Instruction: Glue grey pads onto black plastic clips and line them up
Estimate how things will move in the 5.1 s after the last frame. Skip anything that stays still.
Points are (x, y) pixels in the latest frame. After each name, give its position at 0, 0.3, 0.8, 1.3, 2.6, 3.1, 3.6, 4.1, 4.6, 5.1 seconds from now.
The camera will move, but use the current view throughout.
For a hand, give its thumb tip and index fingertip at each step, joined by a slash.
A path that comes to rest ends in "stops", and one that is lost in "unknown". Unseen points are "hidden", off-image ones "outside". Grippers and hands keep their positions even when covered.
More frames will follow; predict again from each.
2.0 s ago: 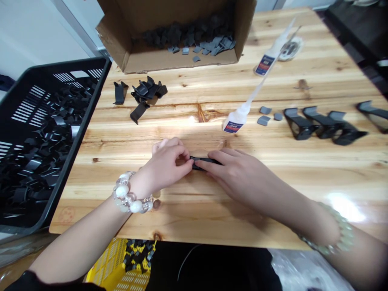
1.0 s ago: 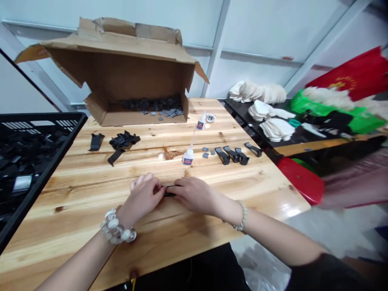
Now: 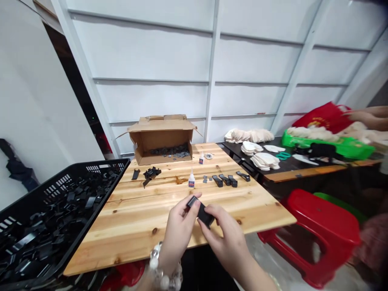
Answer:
black plastic clip: (201, 212) (212, 222) (208, 242) (200, 218) (197, 205) (242, 177) stops
black plastic clip: (147, 181) (147, 181) (147, 181) (147, 181) (147, 181) (147, 181) (145, 181) (175, 190) (181, 201) (182, 205)
white glue bottle with long nozzle: (192, 180) (192, 180) (192, 180) (192, 180) (192, 180) (192, 180) (192, 180) (196, 175) (203, 167) (213, 165)
left hand: (200, 200)/(201, 193) (209, 210)/(211, 204) (206, 234)/(209, 224) (198, 207)/(200, 205) (194, 193)/(196, 192) (168, 207)/(171, 220) (148, 181)/(145, 180) (170, 189)/(172, 187) (176, 199)/(187, 195) (182, 168)/(178, 165)
right hand: (204, 219)/(203, 210) (219, 236)/(220, 226) (217, 264)/(219, 253) (204, 227)/(203, 221) (198, 206)/(197, 201) (240, 178)/(241, 177) (211, 174)/(211, 174) (191, 177)/(194, 178) (203, 165)/(204, 168) (213, 161)/(213, 164)

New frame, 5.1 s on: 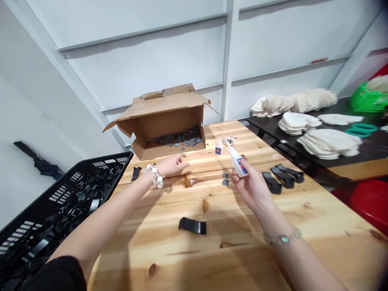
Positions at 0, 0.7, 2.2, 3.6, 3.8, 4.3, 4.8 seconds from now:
white glue bottle with long nozzle: (238, 164) (232, 169) (229, 184) (226, 187) (226, 187) (234, 174) (216, 182)
handful of grey pads: hidden (191, 135) (197, 186) stops
left hand: (190, 167)/(185, 161) (198, 137)/(196, 133) (193, 237)/(194, 221) (193, 233)/(194, 223) (193, 232)/(195, 222) (189, 228)/(190, 221) (191, 227)/(193, 219)
right hand: (241, 160)/(239, 163) (233, 165)/(231, 172) (224, 178)/(235, 183) (218, 185)/(223, 184) (218, 185)/(223, 185) (231, 167)/(238, 175) (212, 184)/(217, 179)

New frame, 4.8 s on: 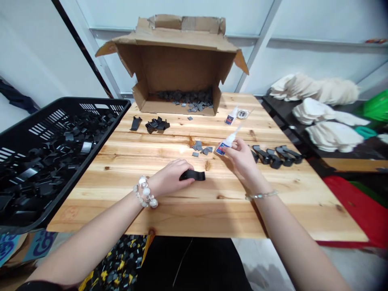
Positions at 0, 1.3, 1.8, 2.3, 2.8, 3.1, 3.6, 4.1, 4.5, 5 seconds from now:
black plastic clip: (193, 175) (185, 163) (186, 166) (187, 165) (187, 162) (187, 162) (186, 162) (187, 161) (186, 161) (189, 166)
small grey pad: hidden (208, 158) (201, 161) (201, 160) (203, 161) (199, 164) (199, 164) (201, 158) (201, 161) (204, 157)
left hand: (194, 180)/(195, 174) (195, 167)/(192, 166) (198, 169)/(198, 169) (196, 164)/(199, 171) (196, 165)/(196, 166) (195, 166)/(198, 169) (196, 166)/(197, 170) (196, 164)/(197, 168) (196, 164)/(196, 169) (200, 169)/(198, 173)
right hand: (222, 147)/(227, 143) (214, 159)/(211, 163) (202, 164)/(201, 160) (203, 162)/(203, 160) (208, 162)/(207, 164) (207, 166)/(201, 169) (206, 166)/(199, 167) (202, 159)/(199, 154) (199, 160)/(204, 158) (204, 157)/(209, 155)

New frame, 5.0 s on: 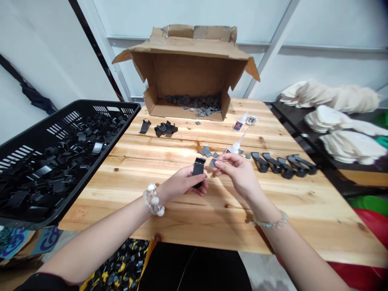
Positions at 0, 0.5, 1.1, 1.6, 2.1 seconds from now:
black plastic clip: (198, 172) (203, 178) stops
small grey pad: (213, 163) (206, 169) stops
left hand: (210, 176)/(206, 179) (216, 184)/(210, 189) (215, 187)/(209, 192) (212, 189)/(209, 192) (210, 189)/(208, 191)
right hand: (214, 163)/(219, 161) (206, 170)/(214, 170) (205, 172)/(213, 171) (206, 174)/(216, 169) (206, 174)/(216, 170)

